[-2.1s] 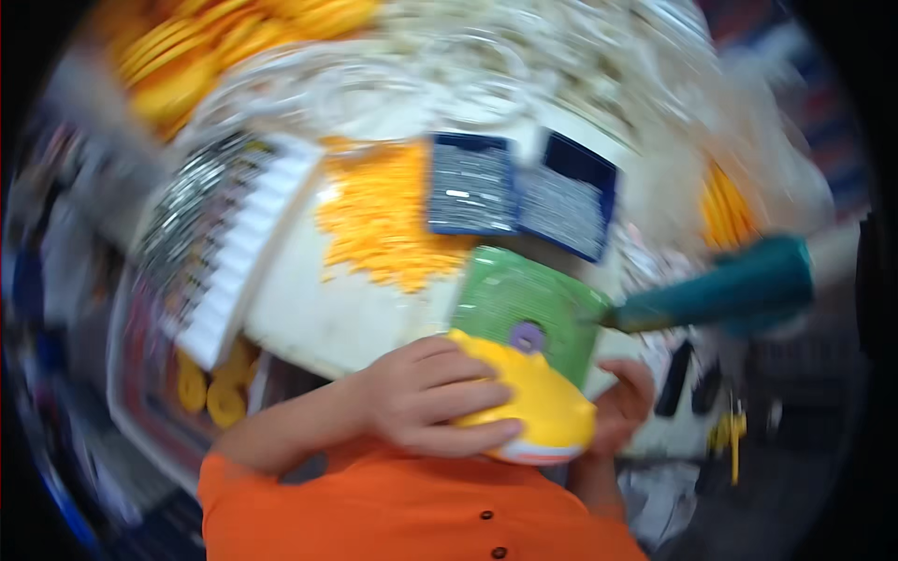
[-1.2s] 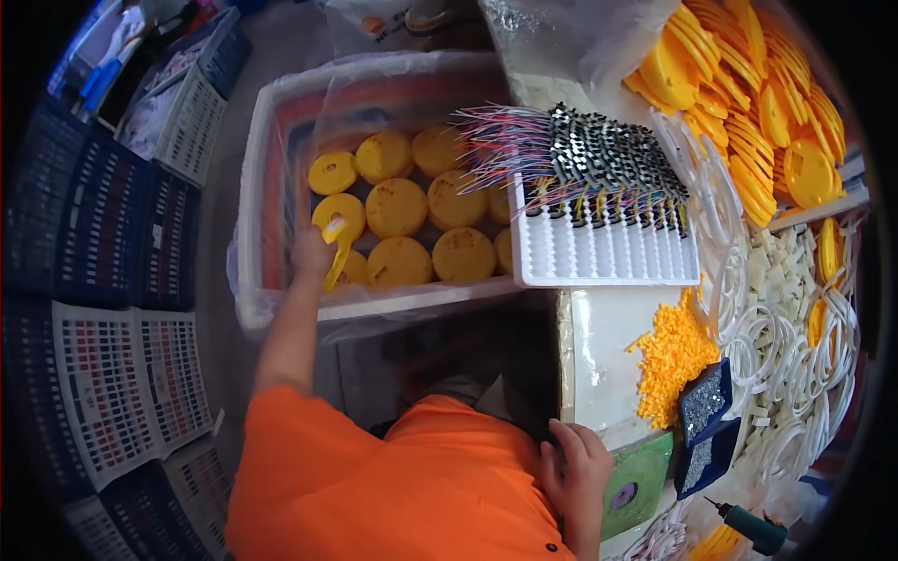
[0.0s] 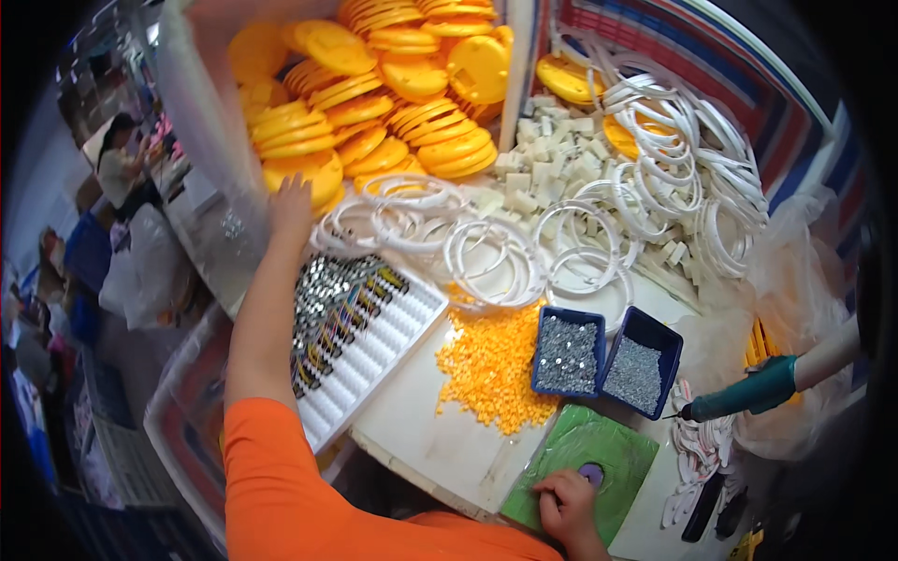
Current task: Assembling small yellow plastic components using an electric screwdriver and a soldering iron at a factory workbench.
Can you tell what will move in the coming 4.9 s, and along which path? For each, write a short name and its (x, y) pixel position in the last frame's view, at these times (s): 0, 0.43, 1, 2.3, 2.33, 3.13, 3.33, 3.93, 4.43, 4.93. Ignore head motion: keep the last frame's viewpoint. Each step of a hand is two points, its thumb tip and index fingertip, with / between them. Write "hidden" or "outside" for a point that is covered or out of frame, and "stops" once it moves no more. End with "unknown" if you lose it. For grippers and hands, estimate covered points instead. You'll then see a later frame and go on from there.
round yellow plastic base plate: hidden (315, 116) (535, 492) (582, 487) (588, 486) (595, 482) stops
white plastic gearbox: hidden hidden hidden (513, 170) (529, 176) (606, 481) (594, 484) stops
left hand: (307, 205)/(306, 184) (292, 113)/(291, 99) (577, 461)/(589, 449) (522, 196)/(516, 194) (523, 195)/(519, 191) (549, 498)/(551, 471) (561, 509)/(588, 467) (569, 501)/(600, 461) (575, 500)/(600, 472) (619, 371)/(621, 363)
right hand: (548, 490)/(543, 489) (541, 495)/(535, 494) (576, 498)/(585, 465) (619, 501)/(635, 488) (617, 501)/(633, 488) (607, 498)/(614, 489) (603, 496)/(607, 487) (599, 493)/(602, 482) (649, 403)/(655, 394) (648, 396)/(653, 391)

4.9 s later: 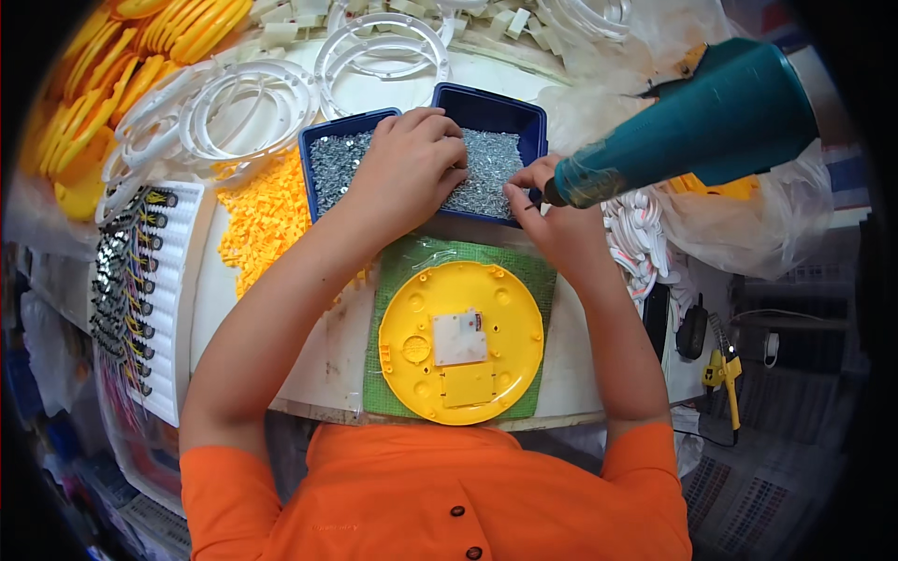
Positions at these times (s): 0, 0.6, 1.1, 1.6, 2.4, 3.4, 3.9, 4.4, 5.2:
teal electric screwdriver: (690, 129) (690, 129) (690, 129) (690, 129) (690, 129) (666, 162) (653, 375) (615, 414) (619, 313)
left hand: (457, 172)/(455, 162) (454, 171)/(452, 161) (430, 318)/(425, 309) (432, 310)/(432, 296) (461, 168)/(463, 160) (439, 369)/(437, 357) (467, 374)/(480, 310) (483, 371)/(496, 293) (430, 399)/(446, 361)
right hand: (512, 197)/(518, 189) (479, 320)/(481, 312) (510, 199)/(516, 189) (507, 187)/(513, 182) (495, 357)/(495, 350) (787, 267)/(650, 113) (692, 362)/(585, 294) (556, 388)/(529, 374) (676, 351)/(540, 253)

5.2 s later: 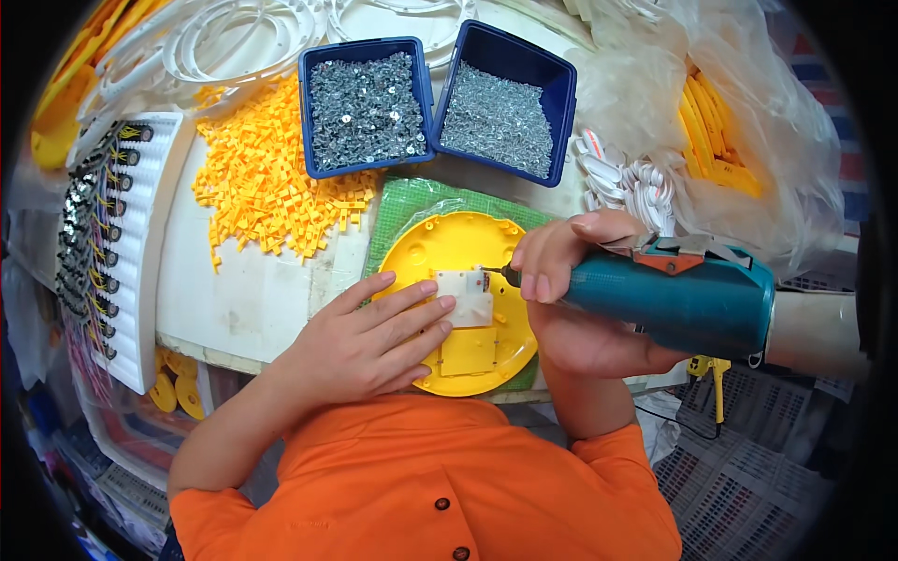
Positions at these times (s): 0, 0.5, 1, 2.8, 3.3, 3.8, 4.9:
teal electric screwdriver: (652, 292) (644, 292) (603, 303) (677, 159) stops
small black speaker with wires and circuit board: hidden hidden hidden (96, 173) (149, 117) (116, 107) (427, 346)
left hand: (423, 368)/(443, 325) (417, 365)/(442, 327) (421, 361)/(445, 330) (165, 306)/(158, 283) (157, 117)/(152, 111) (108, 105)/(115, 105) (397, 371)/(401, 364)
right hand: (711, 342)/(588, 213) (710, 327)/(569, 204) (688, 310)/(531, 194) unknown

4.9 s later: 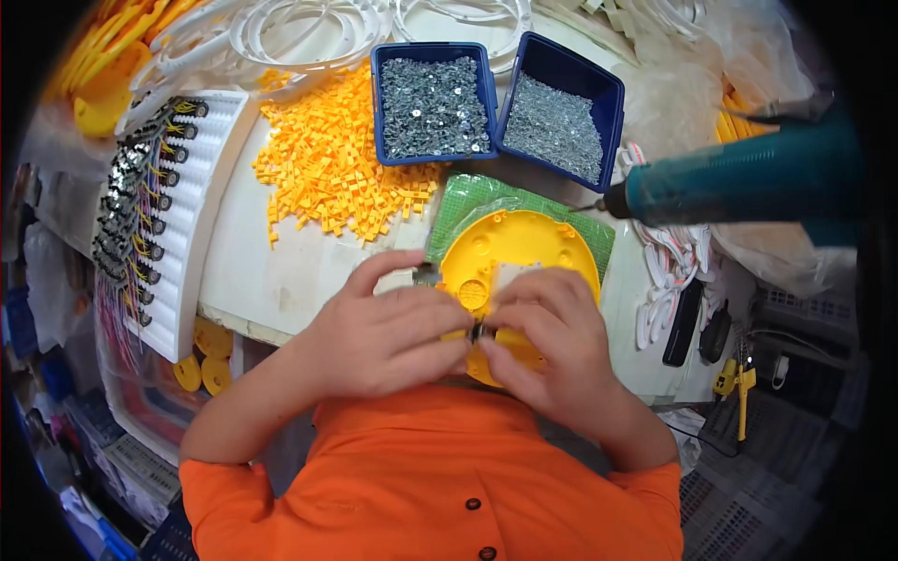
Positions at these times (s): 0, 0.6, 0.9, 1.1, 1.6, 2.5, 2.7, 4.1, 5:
teal electric screwdriver: (744, 180) (744, 180) (744, 180) (772, 127) (688, 322) (640, 276) (644, 279) (670, 312) (652, 318)
small black speaker with wires and circuit board: (477, 332) (469, 290) (470, 288) (470, 288) (471, 288) (474, 287) (475, 287) hidden hidden
left hand: (445, 355)/(451, 347) (431, 106)/(423, 94) (434, 107)/(426, 100) (427, 121)/(420, 115) (480, 298)/(475, 287) (475, 294)/(468, 228) (478, 294)/(471, 225) (478, 301)/(476, 285) (478, 301)/(475, 289)
right hand: (489, 348)/(490, 322) (484, 309)/(489, 289) (756, 261)/(785, 188) (845, 192)/(745, 68) (757, 343)/(604, 215) (705, 323)/(572, 201) (707, 332)/(574, 198) (735, 348)/(616, 234) (722, 378)/(581, 234)

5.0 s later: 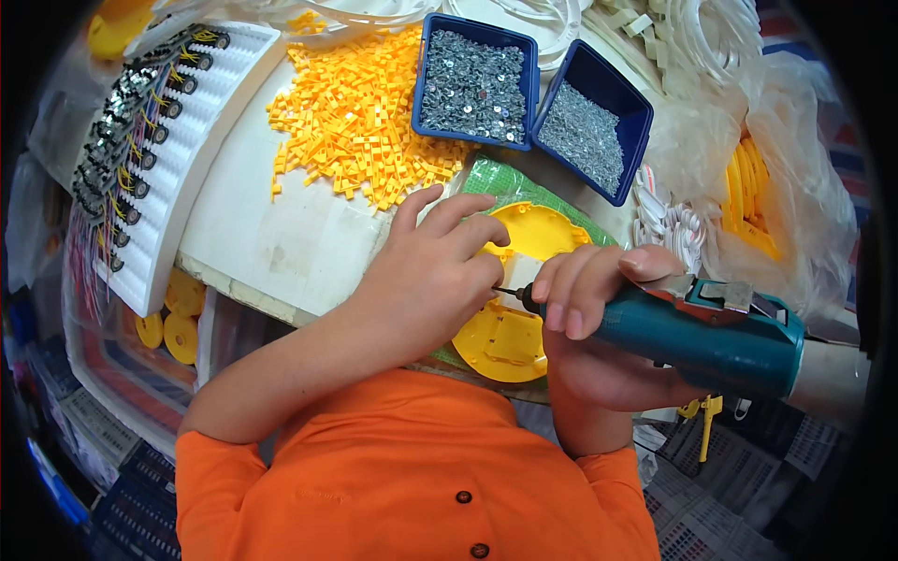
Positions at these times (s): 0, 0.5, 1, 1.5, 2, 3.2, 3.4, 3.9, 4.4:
teal electric screwdriver: (673, 330) (668, 300) (660, 300) (660, 305) (646, 311) (700, 339) (700, 336) (700, 330) (697, 324)
small black speaker with wires and circuit board: hidden (483, 276) (480, 276) (480, 275) (477, 271) (506, 286) stops
left hand: (484, 291)/(485, 279) (483, 284)/(494, 210) (485, 282)/(492, 212) (485, 286)/(498, 211) (484, 281)/(491, 214) (449, 89)/(447, 78) (450, 86)/(448, 75) (461, 89)/(456, 80) (455, 109)/(447, 99)
right hand: (729, 390)/(637, 241) (719, 364)/(634, 216) (714, 363)/(620, 214) (708, 350)/(623, 232) (650, 321)/(576, 259) (736, 382)/(666, 261) (735, 380)/(662, 257) (735, 374)/(661, 251) (747, 375)/(658, 226)

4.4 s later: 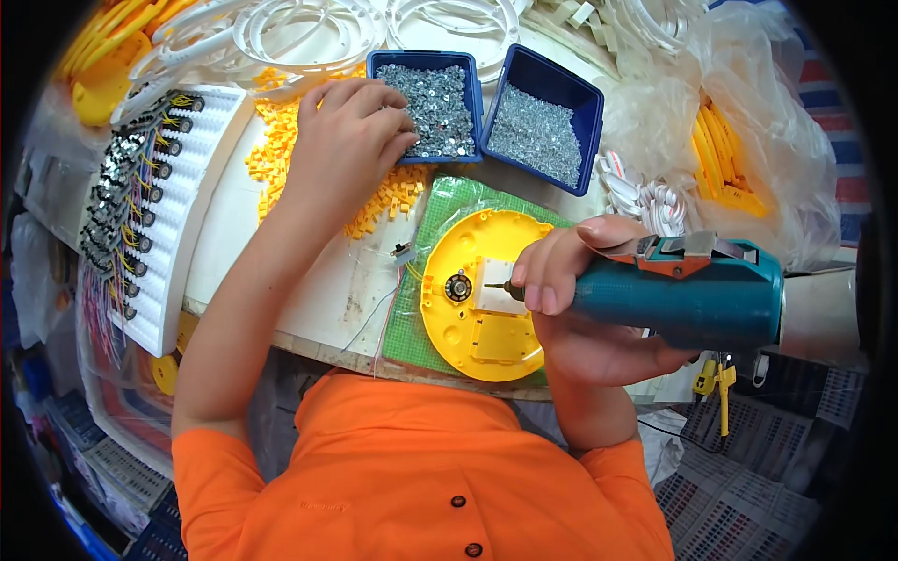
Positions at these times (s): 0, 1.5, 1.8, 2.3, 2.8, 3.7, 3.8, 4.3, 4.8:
teal electric screwdriver: (657, 293) (634, 323) (615, 322) (604, 319) (591, 341) (701, 89) stops
yellow soldering iron: (720, 377) (720, 377) (720, 377) (720, 377) (720, 377) (720, 377) (720, 377) (721, 394) (684, 382)
left hand: (408, 135)/(400, 128) (459, 318)/(460, 292) (440, 360)/(455, 291) (441, 358)/(459, 290) (438, 352)/(452, 289) (360, 315)/(379, 319) (337, 329)/(364, 317) (363, 274)/(397, 259) (375, 294)/(381, 285)
right hand: (725, 335)/(589, 205) (695, 358)/(564, 247) (683, 364)/(554, 251) (670, 366)/(546, 265) (583, 343)/(498, 291) (647, 346)/(650, 333) (692, 381)/(688, 373) (728, 407)/(727, 401) (691, 422)/(695, 384)

